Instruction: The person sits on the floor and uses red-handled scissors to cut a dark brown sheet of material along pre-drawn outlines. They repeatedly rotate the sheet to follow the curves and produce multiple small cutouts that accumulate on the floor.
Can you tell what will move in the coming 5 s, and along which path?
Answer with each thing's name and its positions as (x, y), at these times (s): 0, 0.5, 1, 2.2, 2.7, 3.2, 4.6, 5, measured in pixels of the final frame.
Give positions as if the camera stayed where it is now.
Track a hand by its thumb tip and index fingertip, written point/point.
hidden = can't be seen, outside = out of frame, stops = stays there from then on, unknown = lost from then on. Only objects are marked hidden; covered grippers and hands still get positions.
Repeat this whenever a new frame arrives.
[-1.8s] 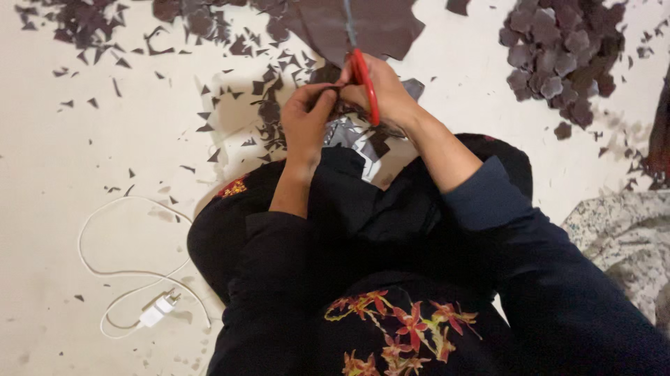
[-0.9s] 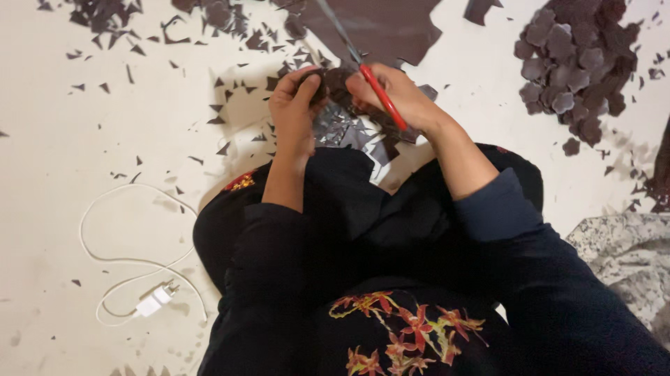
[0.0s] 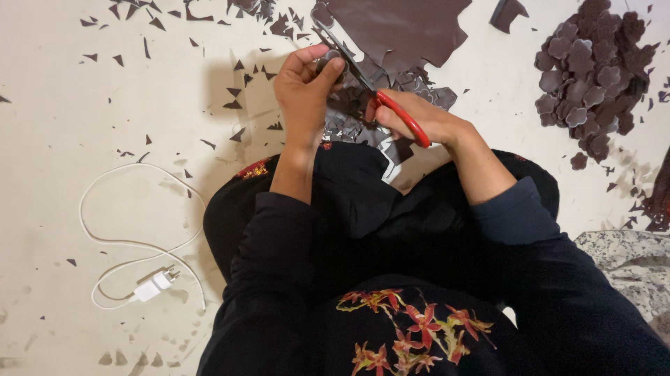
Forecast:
red-handled scissors: (375, 93) (375, 92) (374, 91) (396, 60) (404, 52) (405, 49) (429, 36) (442, 25)
plain brown strip with gray edge: hidden hidden hidden hidden hidden hidden (397, 55) (344, 71)
left hand: (337, 61)/(328, 49) (335, 60)/(326, 48) (329, 58)/(324, 45) (341, 113)/(341, 116) (336, 103)/(333, 71) (332, 95)/(337, 70) (393, 116)/(381, 57) (335, 96)/(317, 57)
right hand: (381, 111)/(374, 121) (384, 109)/(390, 124) (377, 108)/(370, 119) (385, 67)/(389, 95) (391, 61)/(395, 86) (391, 57)/(398, 85) (398, 55)/(402, 64) (424, 27)/(408, 44)

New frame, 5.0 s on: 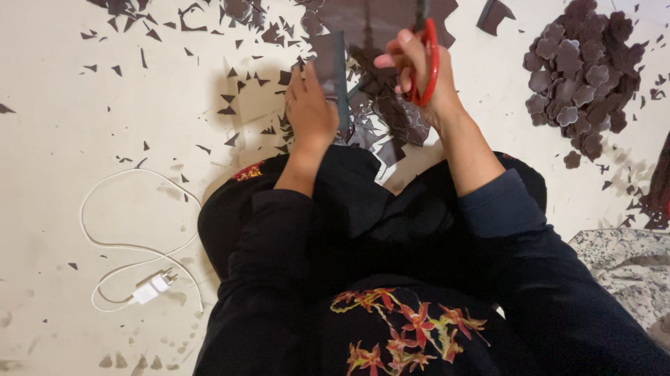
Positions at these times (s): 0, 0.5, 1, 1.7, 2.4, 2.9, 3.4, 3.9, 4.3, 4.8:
red-handled scissors: (424, 29) (444, 20) (450, 17) (456, 16) (410, 58) (423, 35) (359, 89) (351, 98) (350, 101) (348, 103)
brown sheet with flower outlines: (400, 108) (400, 108) (408, 106) (396, 70) (388, 78) (369, 52) (253, 21) (296, 27) stops
left hand: (325, 100)/(307, 63) (371, 130)/(382, 118) (380, 123)/(390, 112) (359, 87)/(362, 84) (347, 124)/(364, 104) (345, 89)/(348, 77) (267, 53)/(242, 31) (306, 58)/(289, 28) (306, 58)/(288, 30) (302, 56)/(290, 37)
right hand: (405, 31)/(393, 48) (422, 25)/(410, 36) (424, 25)/(413, 33) (432, 22)/(422, 40) (383, 89)/(381, 76) (376, 74)/(375, 67) (352, 113)/(350, 107) (355, 119)/(346, 116) (355, 118)/(354, 128) (357, 124)/(365, 132)

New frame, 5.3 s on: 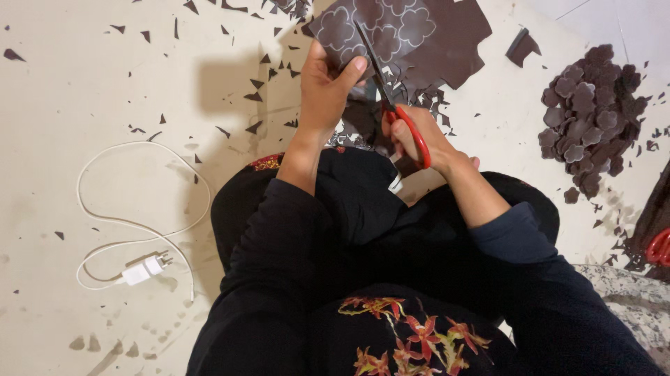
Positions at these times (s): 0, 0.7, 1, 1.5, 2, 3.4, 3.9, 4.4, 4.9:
red-handled scissors: (393, 106) (394, 108) (394, 108) (393, 110) (392, 110) (392, 110) (394, 108) (395, 105) (410, 91)
brown sheet with flower outlines: (372, 31) (373, 42) (369, 47) (374, 55) (375, 50) (375, 50) hidden hidden hidden
left hand: (361, 60)/(351, 40) (357, 63)/(344, 19) (356, 62)/(341, 17) (358, 67)/(347, 23) (359, 67)/(348, 24) (354, 63)/(342, 28) (352, 64)/(342, 25) (358, 69)/(343, 25) (347, 58)/(340, 47)
right hand: (401, 125)/(393, 135) (409, 126)/(397, 142) (397, 126)/(405, 142) (408, 126)/(395, 146) (404, 120)/(396, 146) (409, 117)/(400, 145) (409, 112)/(404, 146) (416, 99)/(402, 144) (429, 103)/(394, 124)

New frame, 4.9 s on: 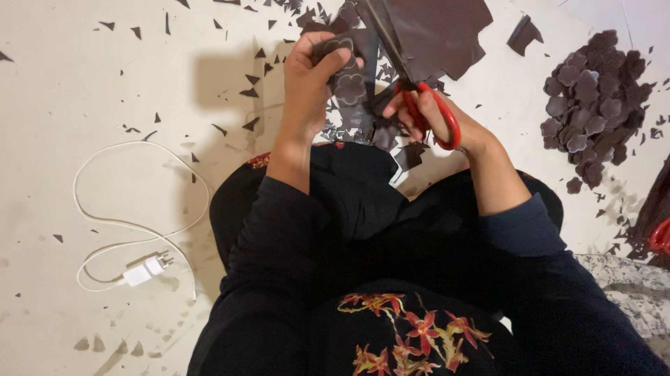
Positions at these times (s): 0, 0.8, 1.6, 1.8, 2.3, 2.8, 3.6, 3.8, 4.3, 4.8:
red-handled scissors: (409, 84) (397, 98) (399, 98) (400, 98) (401, 99) (403, 100) (403, 103) (405, 105) (407, 108) (402, 102)
brown flower cutout with white outline: (337, 52) (353, 57) (352, 60) (351, 60) (347, 60) (347, 62) (356, 79) (355, 82) (352, 89) (350, 79)
brown flower cutout with white outline: (350, 88) (343, 100) (339, 102) (335, 103) (331, 103) (330, 102) hidden hidden hidden hidden
left hand: (344, 51)/(337, 39) (361, 63)/(348, 44) (362, 67)/(346, 43) (360, 67)/(345, 42) (356, 68)/(339, 40) (356, 69)/(341, 47) (360, 78)/(357, 79) (360, 81)/(354, 83) (356, 87)/(352, 90) (354, 76)/(349, 80)
right hand: (430, 96)/(394, 118) (405, 118)/(384, 121) (417, 115)/(402, 133) (422, 114)/(414, 134) (417, 111)/(418, 135) (411, 110)/(418, 136) (423, 119)/(391, 135) (424, 118)/(403, 141) (407, 121)/(424, 140) (414, 109)/(419, 141)

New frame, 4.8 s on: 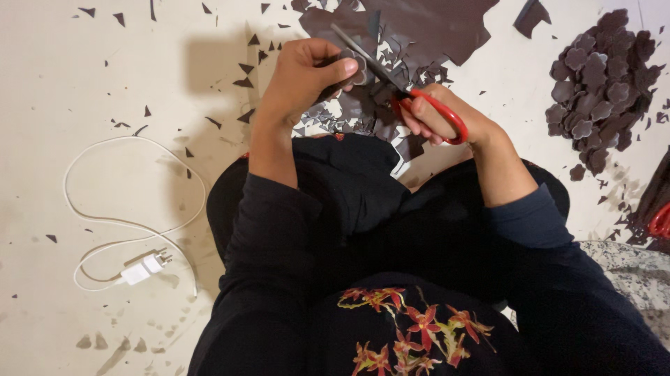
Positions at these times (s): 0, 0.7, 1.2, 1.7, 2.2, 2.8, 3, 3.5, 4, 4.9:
brown flower cutout with white outline: (351, 68) (342, 52) (347, 54) (349, 55) (348, 56) (350, 57) (351, 63) (353, 66) (352, 72) (353, 79)
brown flower cutout with white outline: hidden (364, 24) (371, 19) (373, 23) (371, 22) (371, 24) (375, 32) (374, 38) (379, 44) (378, 49)
left hand: (355, 65)/(350, 69) (351, 54)/(337, 2) (359, 56)/outside (357, 58)/outside (359, 56)/outside (357, 59)/outside (359, 63)/outside (360, 69)/outside (362, 76)/outside (361, 82)/outside
right hand: (419, 100)/(423, 132) (399, 106)/(388, 105) (401, 109)/(383, 110) (418, 108)/(395, 127) (414, 99)/(405, 132) (420, 99)/(403, 134) (418, 102)/(398, 133) (414, 101)/(415, 133) (414, 106)/(399, 134) (412, 105)/(412, 135)

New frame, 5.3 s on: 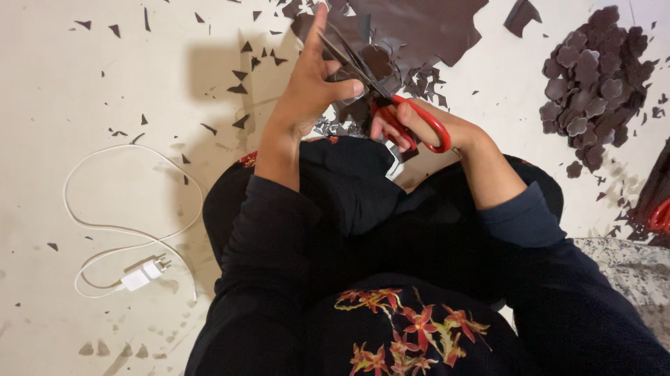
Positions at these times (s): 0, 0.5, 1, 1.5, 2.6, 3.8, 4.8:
red-handled scissors: (385, 98) (399, 70) (410, 54) (398, 67) (385, 86) (387, 89) (388, 80)
brown flower cutout with white outline: (348, 84) (344, 70) (373, 86) (339, 61) (343, 50) (341, 56) (336, 54)
left hand: (357, 88)/(319, 10) (352, 70)/(318, 14) (374, 78)/(366, 50) (345, 59)/(341, 46) (355, 54)/(341, 38) (353, 61)/(335, 44) (342, 58)/(339, 43)
right hand: (411, 107)/(383, 139) (411, 81)/(385, 108) (391, 79)/(394, 86) (388, 78)/(376, 89) (391, 103)/(375, 115) (401, 102)/(390, 126) (390, 107)/(376, 100)

